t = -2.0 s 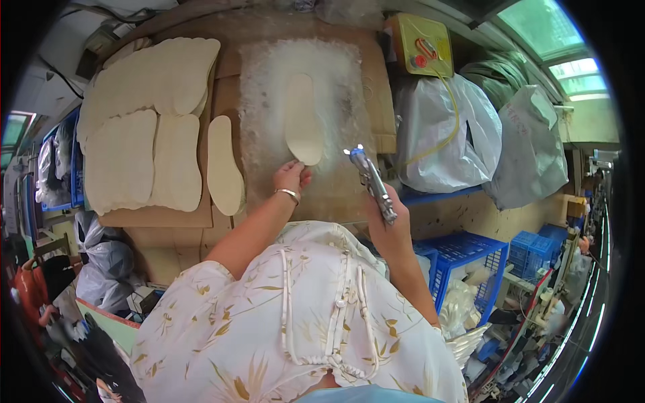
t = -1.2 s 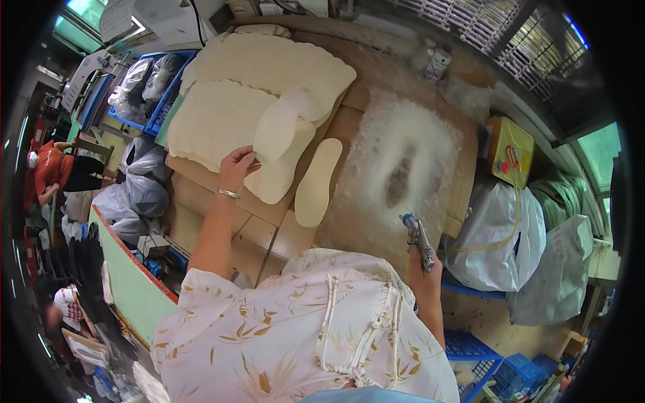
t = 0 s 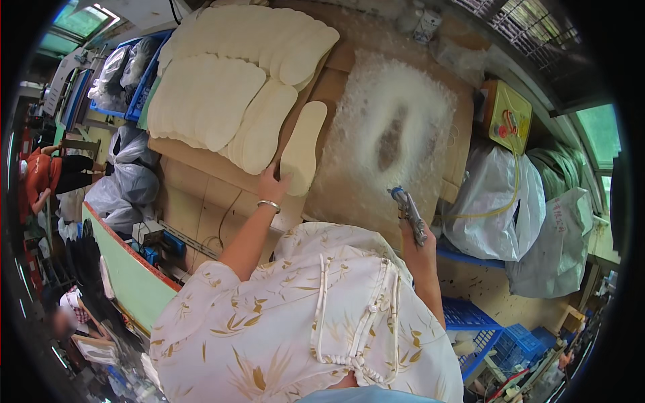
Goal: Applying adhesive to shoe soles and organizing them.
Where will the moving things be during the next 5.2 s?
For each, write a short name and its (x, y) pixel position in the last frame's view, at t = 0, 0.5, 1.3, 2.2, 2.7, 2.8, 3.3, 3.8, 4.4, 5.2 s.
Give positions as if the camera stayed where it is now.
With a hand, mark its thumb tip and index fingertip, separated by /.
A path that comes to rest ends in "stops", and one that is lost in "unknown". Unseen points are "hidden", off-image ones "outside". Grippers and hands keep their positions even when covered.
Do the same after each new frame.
metal spray gun with blue nozzle: (408, 214) (414, 223) (434, 208) (439, 190) (436, 189) (440, 190) (435, 195) (441, 203) (436, 211) (421, 224)
cream shoe insole: (302, 148) (318, 145) (391, 136) stops
left hand: (289, 176)/(275, 165) (301, 163)/(296, 156) (370, 173)/(369, 176) (372, 175)/(372, 179) (372, 174)/(371, 178) (372, 174)/(371, 178) (371, 175)/(371, 179) (372, 176)/(371, 179) (370, 172)/(368, 173) (369, 171)/(367, 172)
right hand: (405, 225)/(407, 219) (409, 236)/(413, 228) (429, 218)/(433, 213) (432, 197)/(435, 201) (428, 199)/(432, 199) (431, 198)/(433, 200) (429, 203)/(432, 205) (432, 212)/(435, 214) (426, 222)/(431, 222) (416, 234)/(423, 233)

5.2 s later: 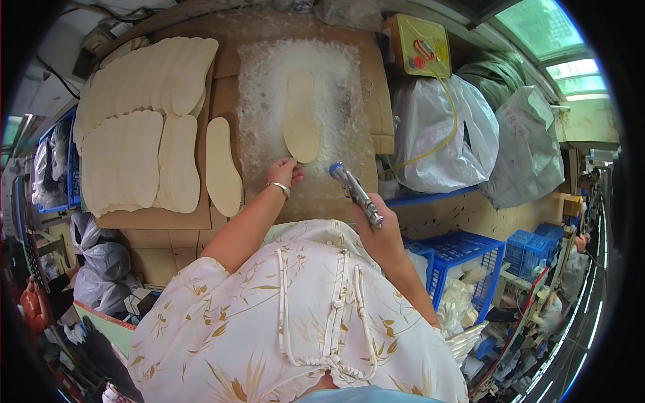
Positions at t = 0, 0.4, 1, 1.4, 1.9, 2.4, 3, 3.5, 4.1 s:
metal spray gun with blue nozzle: (356, 194) (353, 201) (353, 210) (354, 212) (355, 218) (363, 193) (379, 185) (356, 175) (349, 170)
cream shoe insole: (300, 117) (300, 117) (300, 117) (300, 117) (300, 117) (301, 116) (298, 101) (278, 116) (156, 150)
left hand: (295, 159)/(294, 161) (295, 161)/(296, 162) (291, 168)/(293, 161) (290, 169)/(292, 163) (290, 170)/(292, 163) (295, 163)/(295, 163) (289, 123)/(285, 121) (259, 139)/(255, 137) (147, 187)/(143, 186)
right hand: (354, 208)/(362, 203) (350, 216)/(357, 209) (352, 224)/(360, 219) (348, 229)/(356, 223) (353, 231)/(361, 228) (359, 208)/(366, 204) (374, 198)/(371, 196) (351, 188)/(353, 183) (347, 182)/(350, 184)

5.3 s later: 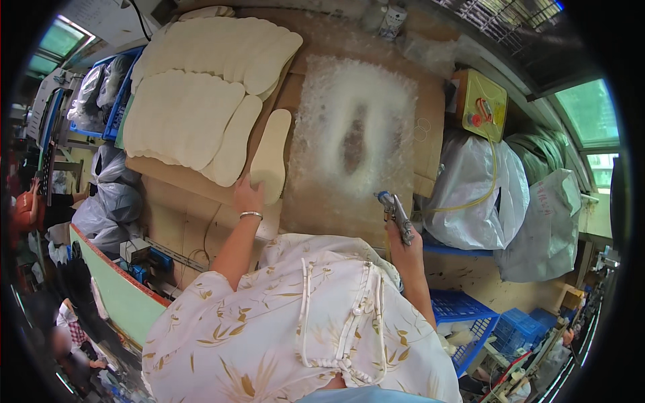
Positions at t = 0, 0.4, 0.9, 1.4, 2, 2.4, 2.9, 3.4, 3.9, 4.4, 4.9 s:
metal spray gun with blue nozzle: (396, 216) (397, 223) (408, 237) (410, 189) (409, 191) (406, 195) (407, 197) (409, 205) (400, 215) (398, 223) (399, 229)
cream shoe insole: (270, 156) (285, 153) (353, 137) stops
left hand: (261, 185)/(249, 176) (268, 167)/(265, 167) (336, 153)/(332, 152) (337, 171)/(335, 174) (338, 173)/(338, 177) (337, 175)/(337, 179) stops
right hand: (391, 225)/(393, 224) (393, 234)/(395, 227) (404, 246)/(405, 242) (401, 201)/(408, 200) (400, 203)/(405, 201) (399, 207)/(404, 206) (399, 208)/(405, 207) (400, 215)/(406, 216) (394, 227)/(400, 224) (395, 235)/(402, 231) (390, 243)/(398, 239)

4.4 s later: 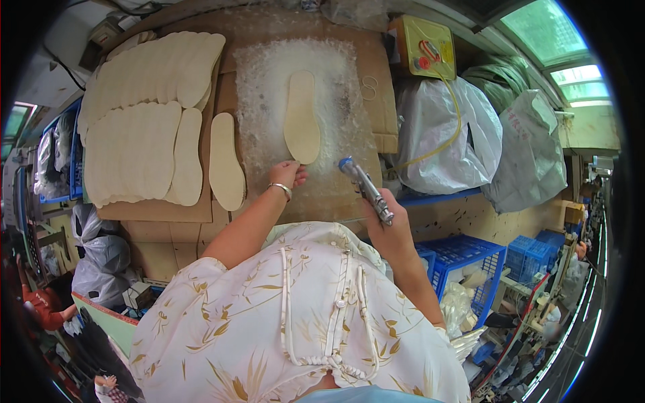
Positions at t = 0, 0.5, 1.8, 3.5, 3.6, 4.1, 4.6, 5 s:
metal spray gun with blue nozzle: (366, 189) (368, 195) (361, 221) (379, 193) (378, 189) (369, 180) (359, 177) (356, 179)
cream shoe insole: (301, 118) (301, 117) (300, 117) (313, 80) (298, 45) (182, 95) (168, 154) (175, 154)
left hand: (298, 162)/(300, 165) (297, 163)/(299, 164) (293, 171)/(295, 164) (301, 95)/(300, 92) (283, 54)/(285, 49) (157, 131)/(159, 110) (156, 201)/(153, 185) (171, 203)/(171, 198)
right hand: (365, 202)/(372, 197) (363, 212)/(371, 205) (358, 234)/(367, 230) (378, 210)/(377, 201) (375, 205)/(375, 196) (368, 194)/(368, 185) (358, 189)/(359, 185) (357, 192)/(358, 188)

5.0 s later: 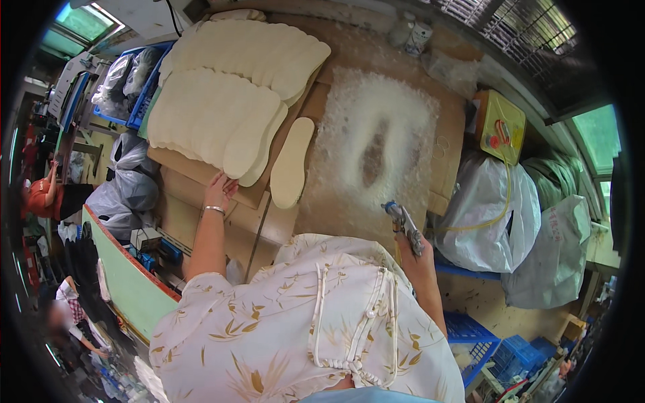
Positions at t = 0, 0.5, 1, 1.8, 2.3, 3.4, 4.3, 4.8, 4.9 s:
metal spray gun with blue nozzle: (404, 226) (402, 230) (422, 229) (425, 236) (430, 251) (436, 233) (442, 214) (441, 217) (434, 218)
cream shoe insole: (290, 163) (290, 163) (295, 155) (304, 146) (394, 125) (396, 155) stops
left hand: (226, 176)/(227, 171) (279, 192)/(270, 190) (282, 183)/(274, 179) (288, 170)/(285, 168) (373, 147)/(370, 141) (375, 183)/(373, 183) (375, 186)/(373, 190) stops
right hand: (401, 238)/(402, 235) (400, 242)/(401, 236) (416, 236)/(416, 237) (422, 239)/(416, 241) (424, 258)/(422, 256) (427, 239)/(426, 239) (433, 220)/(435, 223) (431, 223)/(434, 226) (428, 226)/(431, 229)

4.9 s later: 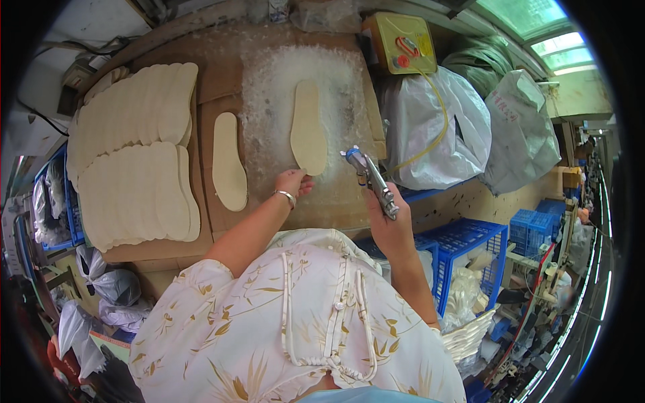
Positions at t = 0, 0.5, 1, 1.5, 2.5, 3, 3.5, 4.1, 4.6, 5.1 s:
metal spray gun with blue nozzle: (372, 180) (378, 179) (375, 183) (370, 193) (367, 212) (365, 220) (370, 224) (367, 232) (371, 224) (378, 188)
left hand: (305, 170)/(306, 173) (304, 170)/(306, 173) (304, 171)/(306, 174) (304, 172)/(305, 174) (303, 173)/(304, 174) (302, 174)/(304, 175) (299, 179)/(302, 173) (299, 184)/(301, 174) (300, 178)/(301, 174) (307, 171)/(307, 170)
right hand: (369, 192)/(374, 191) (373, 191)/(378, 190) (368, 198)/(374, 195) (368, 207)/(374, 204) (362, 228)/(368, 223) (363, 233)/(370, 228) (364, 238)/(372, 235) (360, 247)/(368, 242) (367, 236)/(373, 234) (370, 202)/(375, 195)

